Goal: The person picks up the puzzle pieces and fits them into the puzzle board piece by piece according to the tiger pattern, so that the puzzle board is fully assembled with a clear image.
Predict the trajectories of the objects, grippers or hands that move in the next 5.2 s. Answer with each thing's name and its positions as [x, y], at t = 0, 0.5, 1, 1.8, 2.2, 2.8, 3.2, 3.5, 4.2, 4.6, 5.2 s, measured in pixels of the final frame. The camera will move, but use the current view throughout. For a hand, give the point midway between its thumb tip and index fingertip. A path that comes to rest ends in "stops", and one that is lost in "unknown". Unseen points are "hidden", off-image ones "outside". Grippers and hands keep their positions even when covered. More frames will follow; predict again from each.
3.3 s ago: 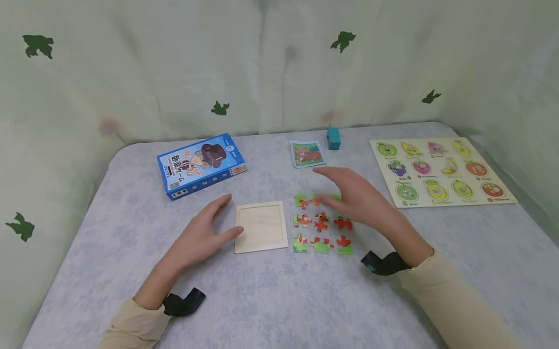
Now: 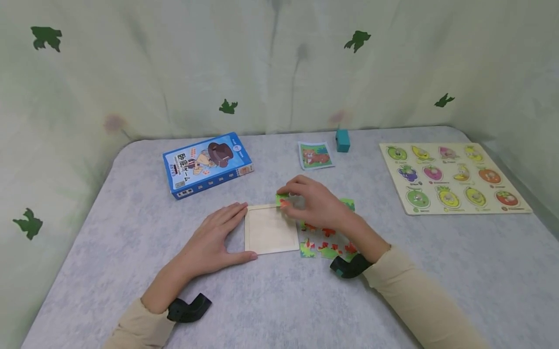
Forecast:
green and orange corner puzzle piece: [282, 201] [268, 210] [260, 213] [254, 216] stops
right hand: [274, 203] [259, 211] [251, 214] [248, 220] [248, 219] [249, 218] [251, 217] [256, 217] [273, 213] [285, 207] [299, 202]

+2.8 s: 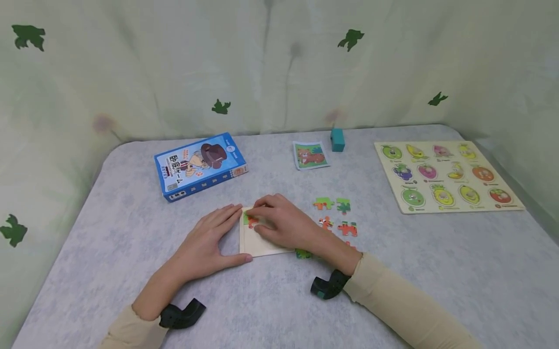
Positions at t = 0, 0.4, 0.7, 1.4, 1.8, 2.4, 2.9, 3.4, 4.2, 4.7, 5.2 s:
right hand: [243, 220] [246, 219] [251, 219] [268, 214] [280, 208] [294, 203] [307, 202] [314, 203] stops

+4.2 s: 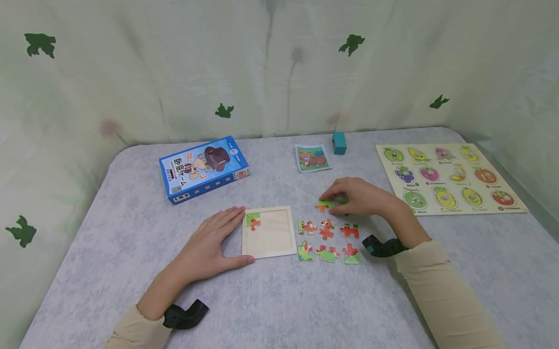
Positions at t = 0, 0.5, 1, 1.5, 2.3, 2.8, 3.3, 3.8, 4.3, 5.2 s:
green and orange edge puzzle piece: [325, 205] [324, 204] [322, 203] [318, 201] [308, 202] [299, 205] [291, 210] [282, 212] [276, 215] [268, 218]
right hand: [317, 208] [317, 207] [314, 205] [310, 203] [300, 204] [293, 208] [286, 211] [277, 213] [270, 215] [261, 220]

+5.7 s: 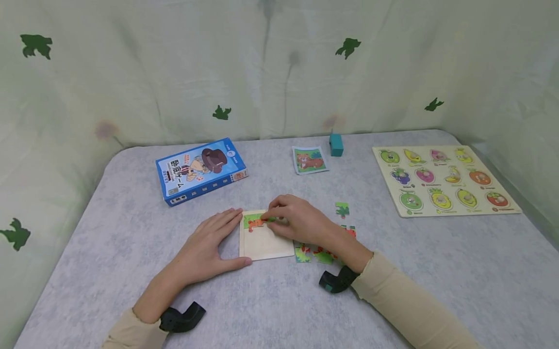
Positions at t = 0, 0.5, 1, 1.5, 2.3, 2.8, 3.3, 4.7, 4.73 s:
right hand: [257, 223] [257, 223] [257, 223] [259, 223] [272, 215] [281, 210] [294, 204] [322, 196] [323, 196]

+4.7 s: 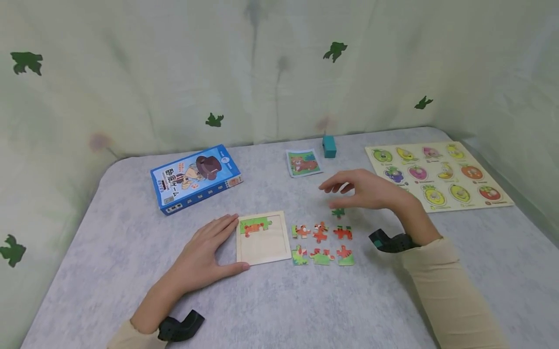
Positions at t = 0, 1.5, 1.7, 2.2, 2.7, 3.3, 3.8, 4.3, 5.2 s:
green corner puzzle piece with dark leaves: [338, 211] [338, 210] [337, 209] [336, 209] [333, 207] [329, 205] [318, 206] [310, 208] [298, 214]
right hand: [317, 198] [329, 210] [329, 211] [327, 211] [325, 208] [320, 205] [311, 207] [302, 211] [290, 216]

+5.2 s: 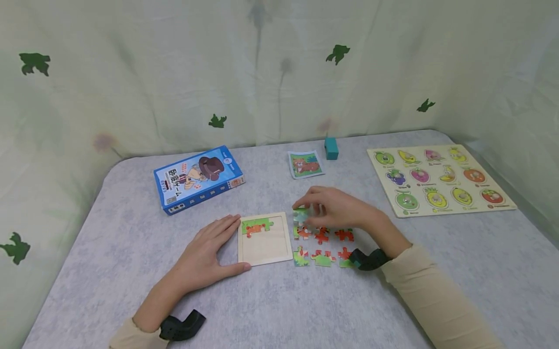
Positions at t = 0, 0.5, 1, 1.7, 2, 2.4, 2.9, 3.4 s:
green corner puzzle piece with dark leaves: [300, 215] [291, 218] [285, 220] [277, 224] stops
right hand: [292, 217] [283, 219] [278, 219] [271, 223] stops

